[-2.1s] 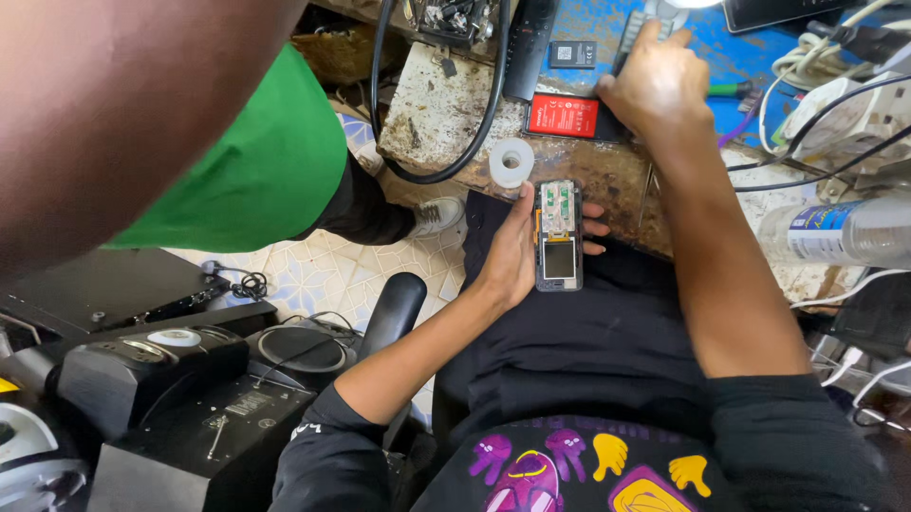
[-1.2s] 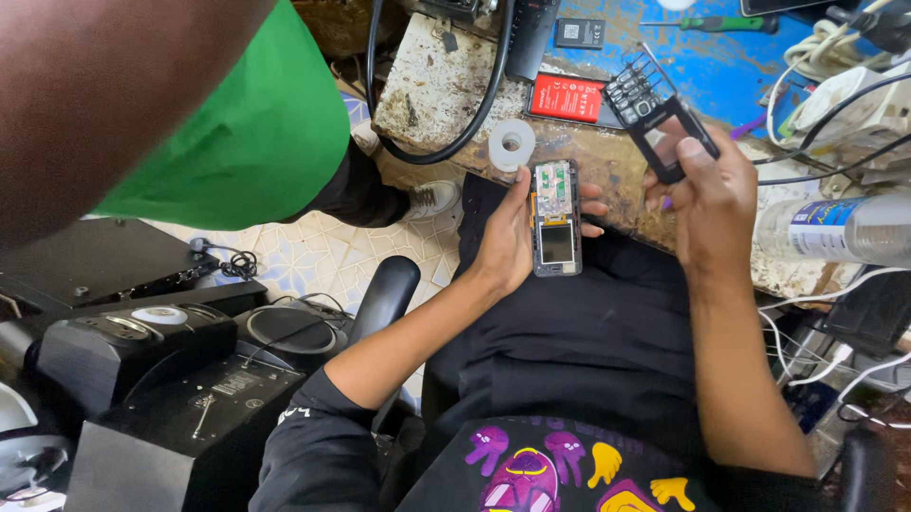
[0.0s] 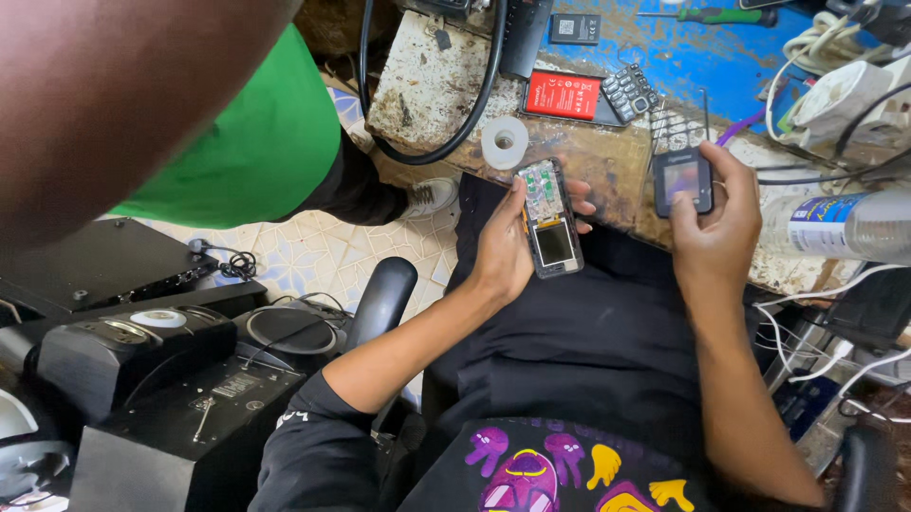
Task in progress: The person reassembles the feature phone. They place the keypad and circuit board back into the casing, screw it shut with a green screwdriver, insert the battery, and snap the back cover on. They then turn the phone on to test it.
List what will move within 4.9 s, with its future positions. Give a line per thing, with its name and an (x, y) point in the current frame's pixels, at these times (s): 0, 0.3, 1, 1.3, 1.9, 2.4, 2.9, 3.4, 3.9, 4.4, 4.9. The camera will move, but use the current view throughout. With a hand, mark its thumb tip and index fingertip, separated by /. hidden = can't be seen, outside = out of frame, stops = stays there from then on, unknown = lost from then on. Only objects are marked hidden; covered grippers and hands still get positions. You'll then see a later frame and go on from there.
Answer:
feature phone body with circuit board: (548, 218) (552, 221) (559, 228) (562, 230) (565, 230) (563, 228) (557, 230) stops
black phone front casing: (682, 159) (698, 149) (741, 142) stops
black rubber keypad: (628, 92) (628, 92) (623, 91) (623, 77) (618, 74) (623, 123) (555, 201) (558, 194) (556, 194) stops
left hand: (523, 187)/(566, 170) (523, 190)/(568, 174) (524, 185)/(583, 184) (526, 187)/(587, 185) (531, 187)/(589, 184) (527, 185)/(591, 190) (523, 181)/(573, 182) (525, 186)/(568, 177) (526, 184)/(572, 178) (526, 186)/(570, 178) (522, 182)/(563, 174)
right hand: (690, 206)/(707, 154) (682, 191)/(712, 144) (645, 107)/(627, 85) (660, 104)/(650, 96) (615, 110)/(621, 80) (617, 135)/(604, 126) (572, 225)/(560, 216) (582, 211)/(573, 205) (571, 221)/(564, 210) (586, 214)/(581, 187) (584, 220)/(578, 199)

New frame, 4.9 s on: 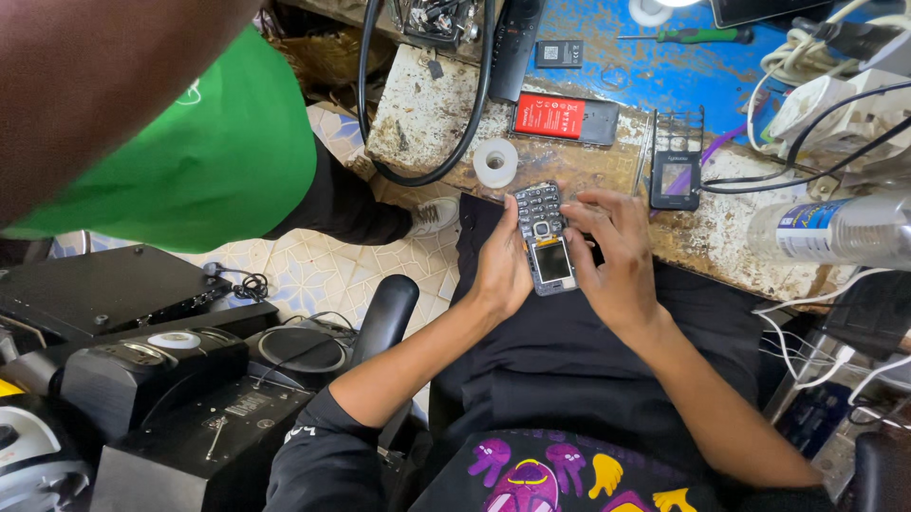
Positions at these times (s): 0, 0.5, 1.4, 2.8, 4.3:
black phone front casing: (676, 159) (676, 159) (685, 165) (535, 253) (545, 251)
left hand: (514, 199)/(554, 191) (518, 200)/(559, 197) (514, 204)/(569, 192) (499, 212)/(556, 198) (504, 217)/(542, 188)
right hand: (573, 234)/(565, 214) (558, 239)/(566, 209) (645, 197)/(698, 143) (541, 287)/(556, 245) (540, 296)/(573, 234)

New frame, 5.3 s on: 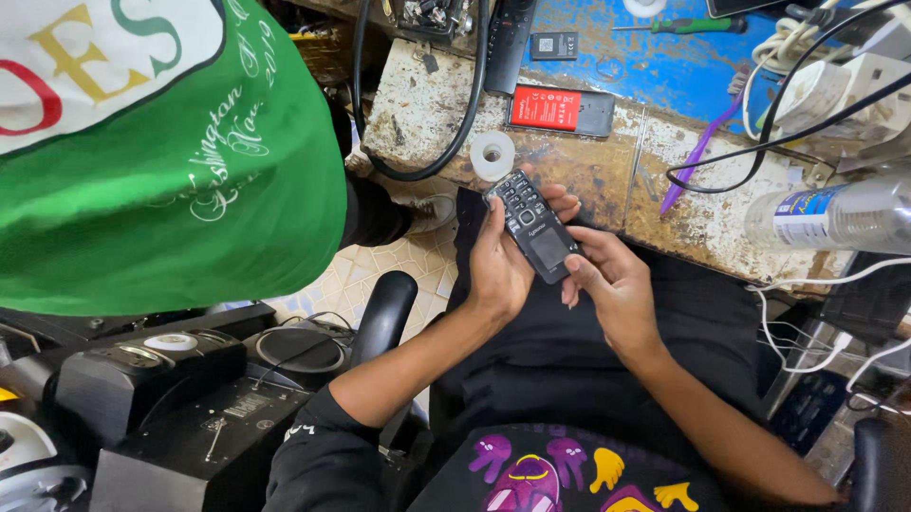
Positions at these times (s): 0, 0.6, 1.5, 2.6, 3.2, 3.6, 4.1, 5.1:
feature phone body with circuit board: (532, 228) (531, 224) (547, 231) (574, 267) (571, 272) (574, 275) (536, 235) (532, 225)
black phone front casing: (532, 228) (531, 224) (547, 231) (574, 269) (571, 275) (573, 277) (536, 235) (532, 225)
black rubber keypad: (518, 201) (514, 197) (535, 205) (571, 243) (571, 249) (572, 251) (524, 210) (517, 198)
left hand: (497, 207)/(525, 174) (522, 216)/(527, 176) (561, 230)/(569, 192) (560, 235)/(587, 232) (561, 223)/(595, 226) (560, 228)/(592, 221) (496, 200)/(542, 180) (518, 207)/(537, 171)
right hand: (574, 266)/(574, 238) (572, 267)/(571, 251) (579, 265)/(577, 292) (602, 242)/(593, 272) (596, 236)/(578, 265) (595, 227)/(569, 238) (532, 282)/(538, 278) (557, 272)/(539, 271)

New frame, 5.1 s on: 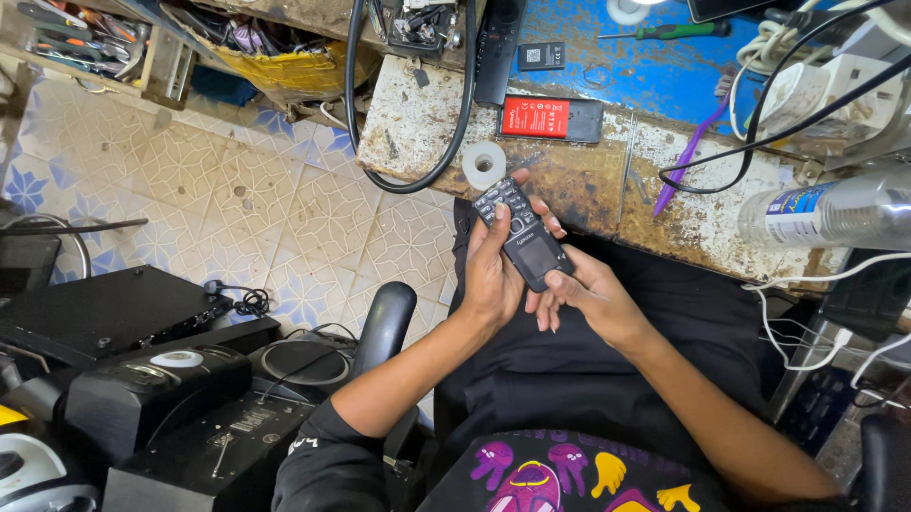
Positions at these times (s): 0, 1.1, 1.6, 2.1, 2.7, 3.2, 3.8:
feature phone body with circuit board: (522, 235) (555, 247) (552, 249) (544, 238) (565, 226) (613, 229) (572, 206)
black phone front casing: (522, 235) (555, 244) (552, 246) (544, 235) (565, 221) (613, 229) (572, 206)
black rubber keypad: (507, 209) (525, 221) (527, 229) (532, 223) (540, 214) (590, 250) (571, 240)
left hand: (507, 218)/(525, 182) (559, 252)/(535, 224) (569, 261)/(539, 235) (542, 236)/(519, 216) (481, 207)/(556, 205) (583, 264)/(615, 240) (572, 266)/(586, 211)
right hand: (549, 279)/(532, 279) (569, 278)/(570, 245) (564, 274)/(571, 257) (566, 272)/(571, 247) (596, 250)/(600, 225) (661, 227)/(657, 192) (606, 245)/(608, 205)

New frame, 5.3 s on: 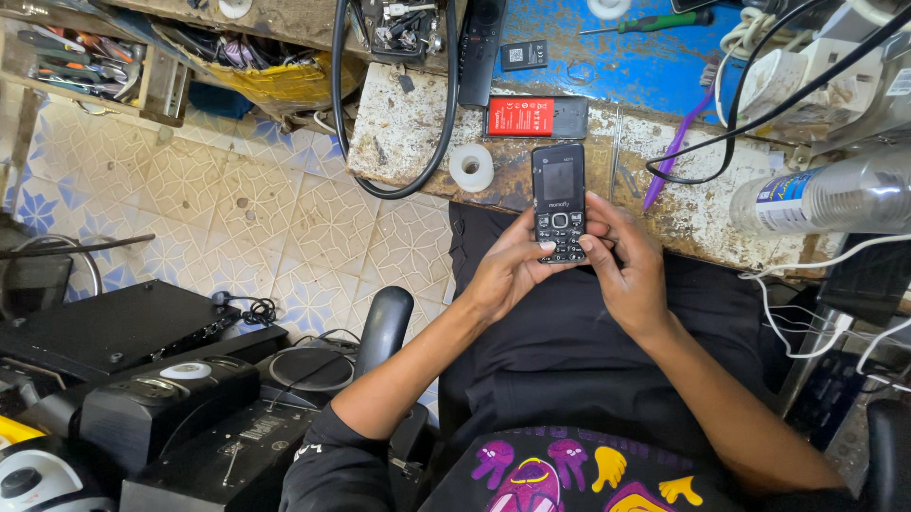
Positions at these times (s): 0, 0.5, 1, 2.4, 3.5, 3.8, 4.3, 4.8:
feature phone body with circuit board: (559, 203) (558, 204) (558, 204) (414, 175) stops
black phone front casing: (559, 203) (558, 204) (558, 204) (414, 175) stops
black rubber keypad: (561, 238) (561, 238) (561, 238) (439, 201) stops
red phone battery: (521, 115) (521, 115) (521, 115) (521, 115) (521, 118) (557, 130) stops
dark phone back cover: (537, 117) (537, 117) (537, 117) (537, 117) (535, 118) (570, 126) (568, 122) (570, 118)
left hand: (555, 255)/(569, 204) (553, 251)/(572, 203) (551, 247)/(569, 201) (414, 203)/(430, 186) (415, 194)/(429, 180) stops
right hand: (582, 243)/(589, 202) (581, 244)/(588, 202) (580, 243)/(587, 201) (661, 212)/(658, 186) (536, 148)/(522, 123) (603, 145)/(571, 139) (529, 150)/(576, 101) (538, 166)/(565, 104)

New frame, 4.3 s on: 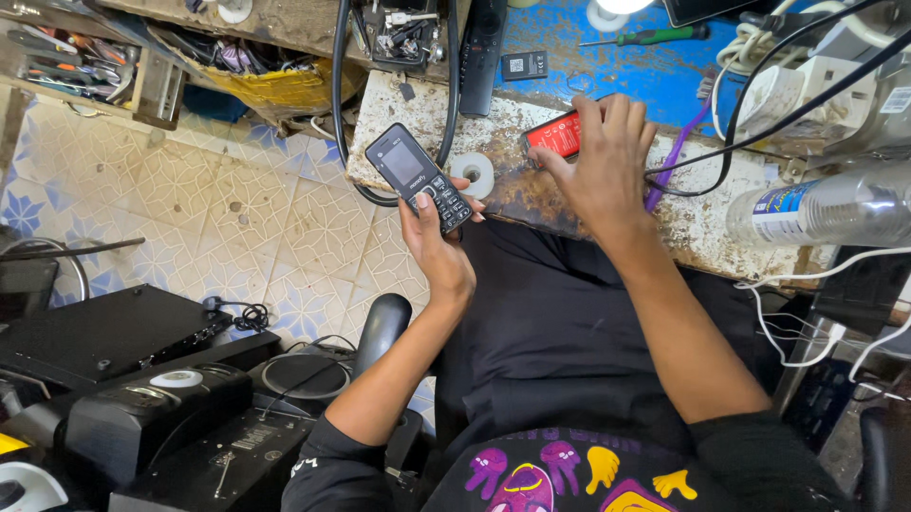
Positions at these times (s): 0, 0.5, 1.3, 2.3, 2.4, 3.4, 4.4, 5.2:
feature phone body with circuit board: (419, 178) (419, 178) (421, 179) (426, 177) (430, 177) (462, 182) (496, 222) (475, 223)
black phone front casing: (419, 178) (419, 178) (421, 179) (426, 177) (430, 177) (462, 182) (490, 222) (469, 223)
black rubber keypad: (443, 203) (442, 205) (445, 205) (450, 205) (453, 205) (481, 212) (493, 265) hidden
red phone battery: (558, 137) (556, 137) (605, 104) (690, 109) (684, 112) (652, 152) (557, 201) (538, 231)
left hand: (422, 202)/(434, 190) (421, 203)/(434, 190) (424, 203)/(439, 190) (430, 202)/(442, 193) (432, 202)/(446, 195) (466, 203)/(463, 177) (511, 228)/(525, 204) (470, 209)/(513, 213)
right hand: (531, 159)/(578, 112) (540, 175)/(569, 114) (628, 123)/(627, 77) (705, 100)/(687, 90) (701, 100)/(682, 95) (672, 112)/(624, 133) (561, 218)/(548, 205) (537, 248)/(531, 232)

